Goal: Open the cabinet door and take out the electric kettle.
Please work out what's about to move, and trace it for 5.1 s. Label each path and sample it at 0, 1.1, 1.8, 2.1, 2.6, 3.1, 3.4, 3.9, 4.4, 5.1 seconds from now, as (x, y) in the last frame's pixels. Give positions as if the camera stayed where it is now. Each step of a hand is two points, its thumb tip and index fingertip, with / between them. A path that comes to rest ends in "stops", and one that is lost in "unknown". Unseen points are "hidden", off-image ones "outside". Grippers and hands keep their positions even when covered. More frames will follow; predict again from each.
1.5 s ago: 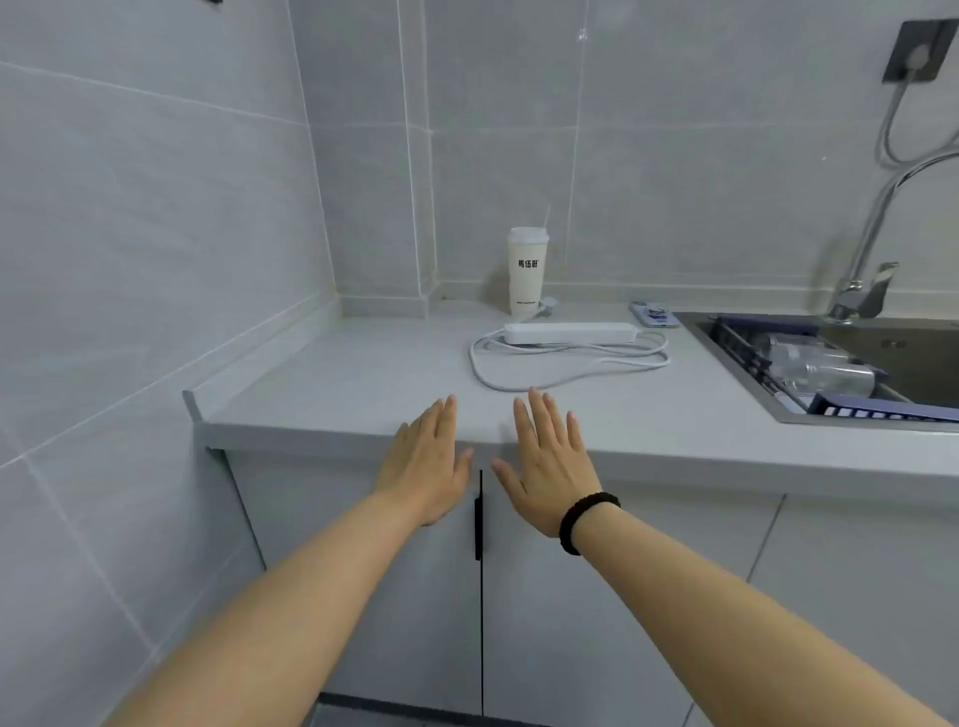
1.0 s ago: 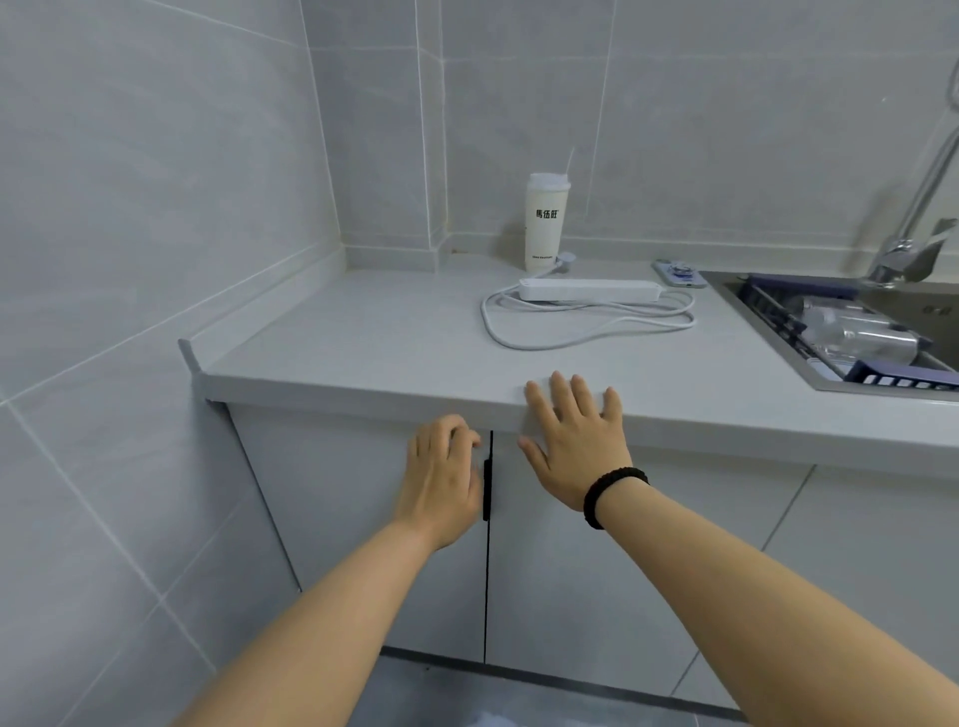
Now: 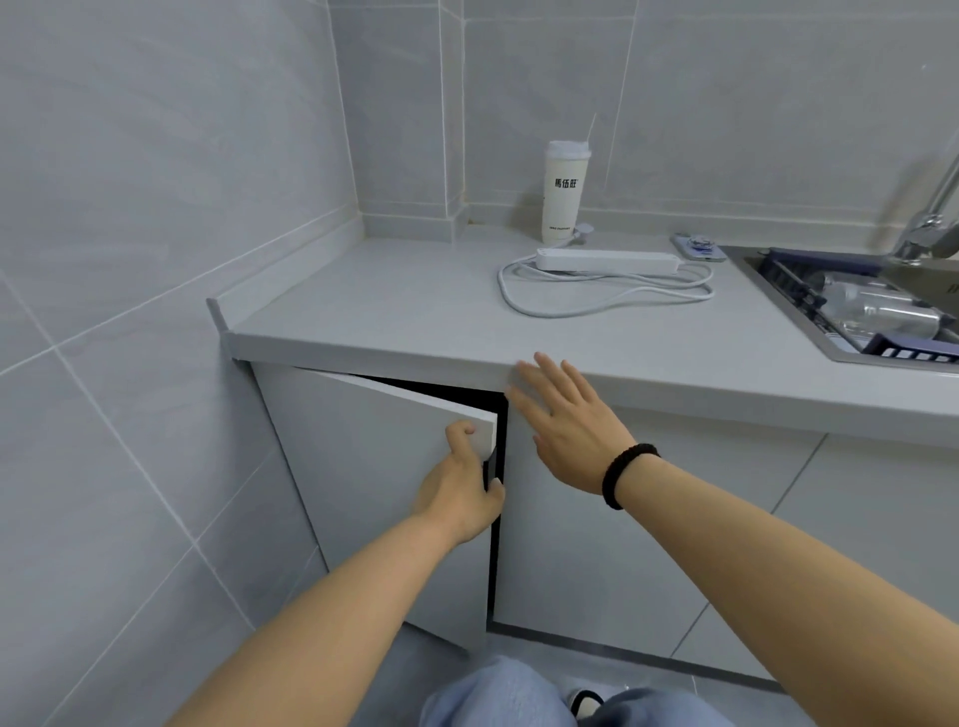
white cabinet door with black handle: (384, 510) (342, 576) (275, 587) (252, 519) (254, 521) (244, 543) (230, 559) (196, 600) (156, 595) (156, 595)
left hand: (496, 476)/(472, 429) (332, 441)/(318, 439) (241, 496)/(196, 480) (178, 521)/(157, 484) (138, 500)/(145, 473) (113, 463)/(129, 456) (112, 470)/(133, 456) (170, 482)/(129, 471) (299, 477)/(262, 434) (383, 482)/(388, 478)
right hand: (549, 441)/(518, 389) (413, 521)/(400, 500) (188, 626)/(173, 594) (117, 648)/(69, 606) (76, 678)/(7, 618) (32, 652)/outside (38, 646)/outside (273, 588)/(230, 527) (379, 512)/(362, 455) (418, 495)/(430, 452)

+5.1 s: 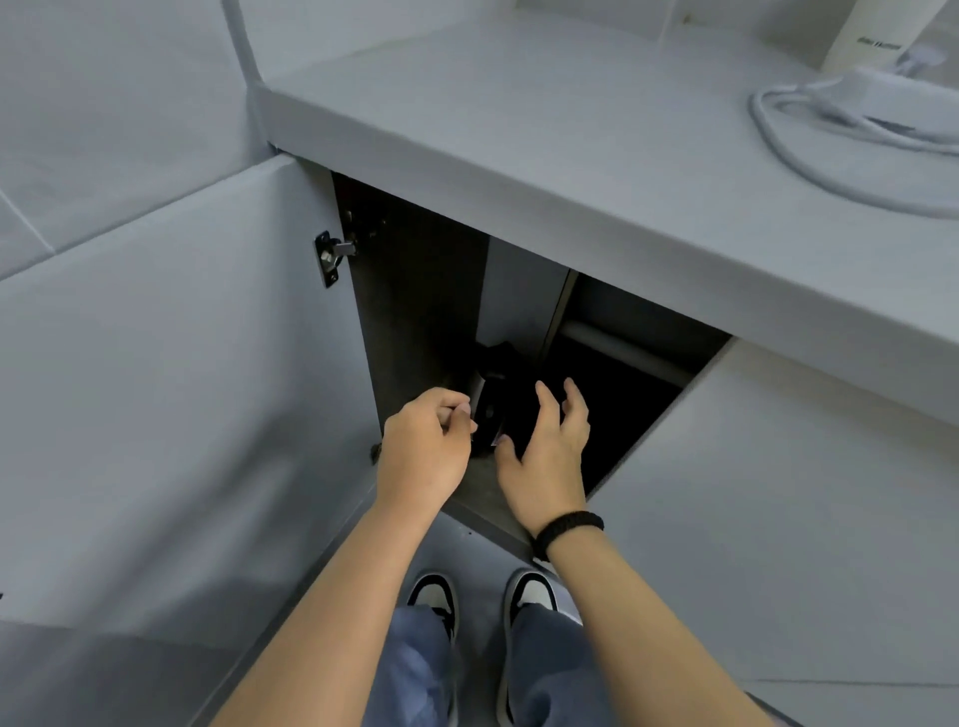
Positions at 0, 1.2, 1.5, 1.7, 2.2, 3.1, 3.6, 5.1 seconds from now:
steel and black electric kettle: (493, 394) (493, 394) (494, 387) (496, 388) (500, 395) (492, 389) (481, 371) (489, 372)
left hand: (462, 403)/(468, 398) (464, 411)/(466, 395) (461, 407)/(467, 395) (463, 404)/(470, 393) (457, 408)/(462, 391) (460, 428)/(457, 404) (486, 443)/(480, 422) (492, 433)/(479, 416)
right hand: (504, 434)/(536, 378) (476, 414)/(511, 404) (471, 410)/(500, 414) (467, 408)/(489, 417) (485, 411)/(500, 420) (485, 412)/(489, 417) (478, 391)/(483, 393) (498, 444)/(494, 444)

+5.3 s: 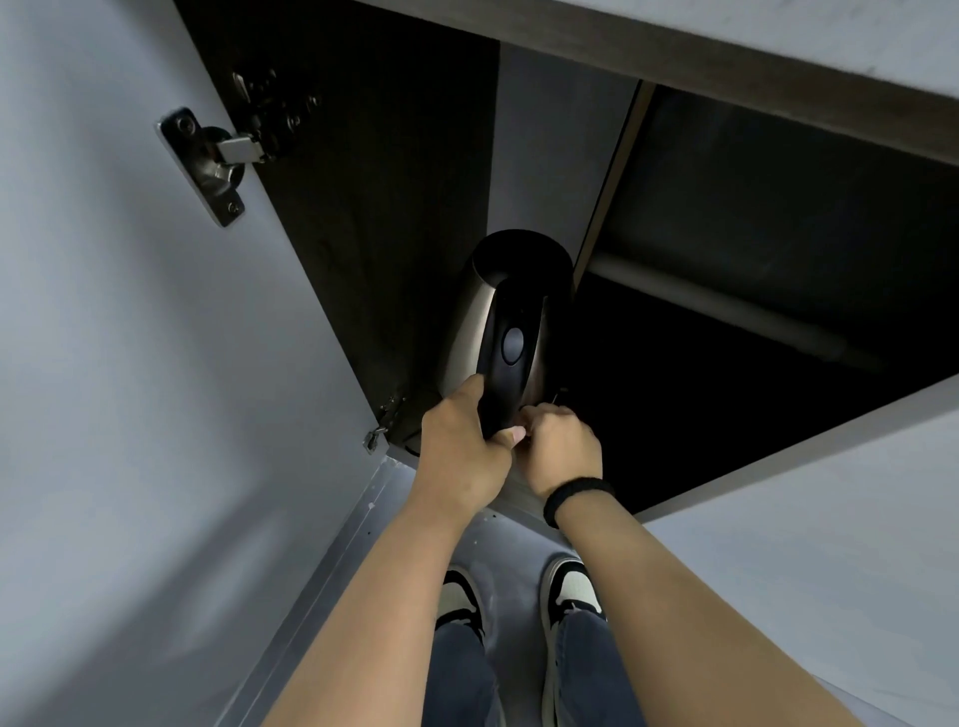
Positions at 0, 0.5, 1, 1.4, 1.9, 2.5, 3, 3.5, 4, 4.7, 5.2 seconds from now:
steel and black electric kettle: (506, 327) (505, 326) (518, 330) (526, 332) (532, 325) (563, 297) (568, 263) (595, 272) (579, 296) (546, 295) (545, 296)
round black kettle base with cord: hidden hidden hidden hidden hidden (517, 416) (513, 430) (499, 463) (513, 453) (502, 433) (497, 441)
left hand: (519, 425)/(505, 397) (516, 424)/(505, 398) (535, 430)/(525, 395) (541, 438)/(533, 412) (554, 443)/(551, 436) (477, 400)/(444, 356) (474, 407)/(474, 400) (461, 355)/(474, 376) (512, 354)/(519, 360) (520, 335)/(523, 341) (518, 340)/(512, 353)
right hand: (524, 428)/(517, 424) (543, 414)/(549, 413) (537, 341)/(529, 367) (543, 308)/(531, 356) (545, 291)/(533, 355) (613, 253)/(605, 314) (652, 220)/(638, 285) (664, 238)/(633, 301) (611, 267)/(587, 318) (578, 274)/(553, 293) (553, 289)/(556, 303)

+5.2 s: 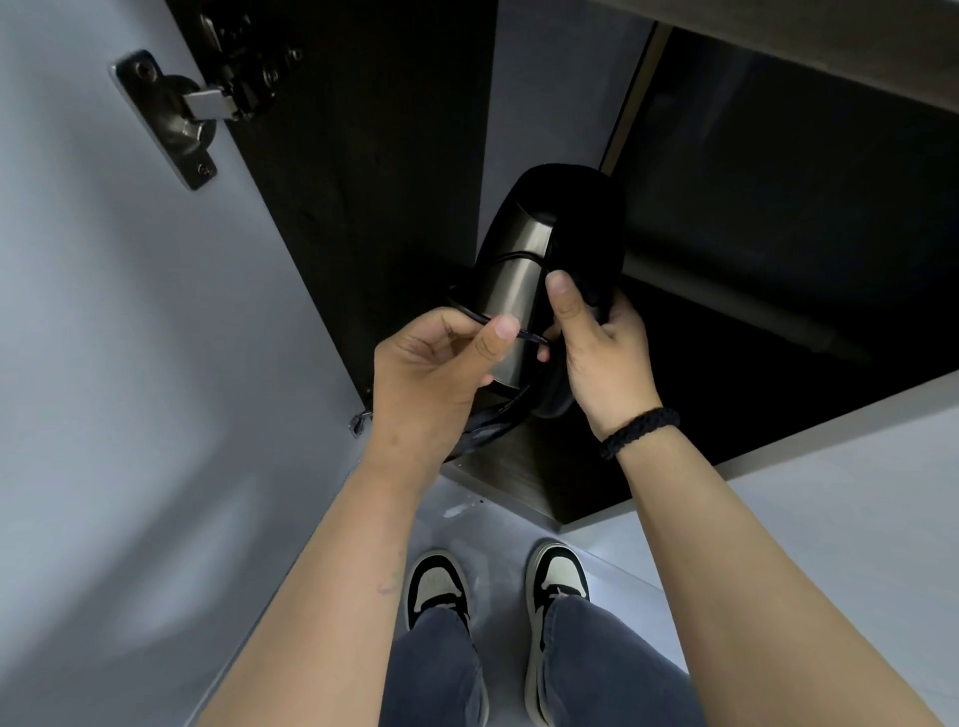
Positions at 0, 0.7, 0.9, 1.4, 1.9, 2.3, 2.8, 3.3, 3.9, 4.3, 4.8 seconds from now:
steel and black electric kettle: (539, 277) (565, 271) (577, 267) (560, 253) (583, 291) (573, 307) (580, 292) (643, 288) (669, 354) (691, 557) hidden
round black kettle base with cord: (487, 427) (489, 424) (483, 433) (460, 411) (417, 369) (461, 328) (480, 312) (533, 318) (511, 443) outside hidden
left hand: (511, 322)/(505, 336) (454, 397)/(446, 419) (470, 397)/(458, 441) (433, 407)/(438, 404) (429, 374)/(403, 357) (499, 376)/(482, 317) (523, 393)/(512, 330) (560, 426)/(572, 363) (550, 574)/(545, 487) outside unknown
right hand: (549, 270)/(551, 285) (589, 246)/(582, 281) (596, 236)/(587, 279) (610, 222)/(571, 269) (588, 252)/(583, 267) (556, 284)/(548, 292) (505, 296)/(514, 298) (540, 318)/(555, 336) (576, 430)/(596, 368) (516, 677)/(571, 608) unknown

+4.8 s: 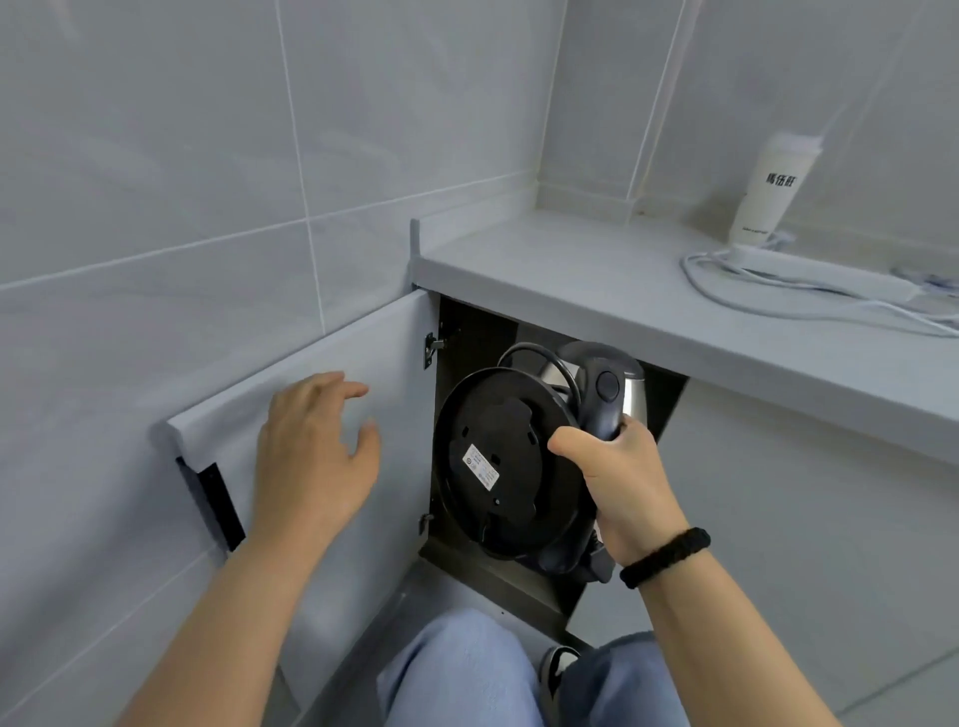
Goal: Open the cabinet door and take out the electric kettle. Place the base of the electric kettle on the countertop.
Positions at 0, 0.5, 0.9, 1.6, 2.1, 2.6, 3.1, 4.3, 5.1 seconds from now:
white cabinet door with black handle: (367, 480) (316, 523) (374, 547) (473, 470) (520, 449) (537, 430) (551, 403) stops
steel and black electric kettle: (596, 412) (551, 386) (620, 368) outside outside outside outside outside outside
round black kettle base with cord: (509, 462) (443, 460) (494, 449) (805, 385) (903, 332) outside outside outside (821, 129)
left hand: (363, 423)/(359, 390) (249, 454)/(227, 399) (336, 468)/(333, 408) (607, 443)/(592, 423) (639, 419)/(648, 380) (658, 376)/(682, 334) (695, 350)/(696, 317) outside (741, 92)/(762, 68)
right hand: (543, 441)/(548, 432) (489, 434)/(497, 430) (553, 416)/(545, 410) (917, 351)/(865, 364) outside outside outside outside outside

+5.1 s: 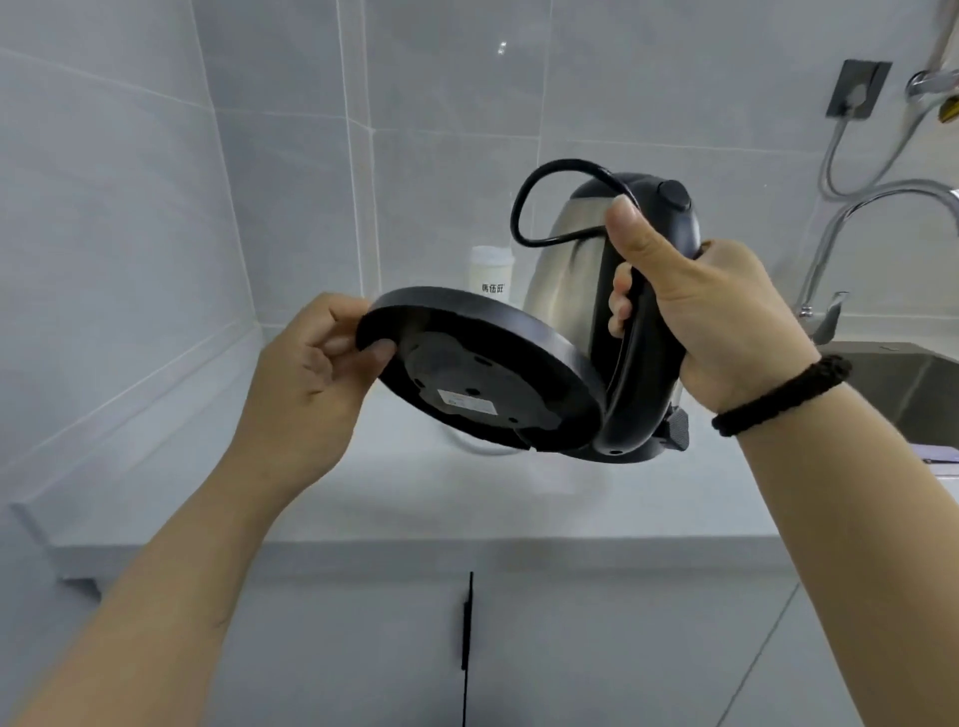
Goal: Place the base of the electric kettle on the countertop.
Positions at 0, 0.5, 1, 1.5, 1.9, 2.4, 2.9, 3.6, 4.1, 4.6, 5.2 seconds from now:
steel and black electric kettle: (602, 315) (417, 302) (402, 305) (414, 302) (403, 314) (373, 312) (377, 315) (389, 311) stops
round black kettle base with cord: (479, 372) (347, 464) (328, 482) (376, 460) (379, 446) (370, 435) (366, 437) (368, 440) (373, 425) (373, 416) (380, 415)
left hand: (391, 337)/(398, 324) (249, 472)/(262, 439) (330, 563)/(290, 433) (407, 514)/(326, 427) (417, 488)/(331, 415) (410, 469)/(327, 410) (402, 466)/(328, 415) (398, 464)/(328, 420) (401, 449)/(341, 407) (398, 439)/(345, 402) (376, 419)/(360, 396)
right hand: (614, 205)/(623, 265) (412, 201)/(449, 253) (449, 190)/(421, 271) (463, 223)/(417, 277) (443, 243)/(404, 288) (402, 240)/(371, 282) (419, 252)/(386, 296) (442, 351)/(432, 338) (434, 385)/(436, 365) (471, 356)/(459, 344) (469, 375)/(464, 353)

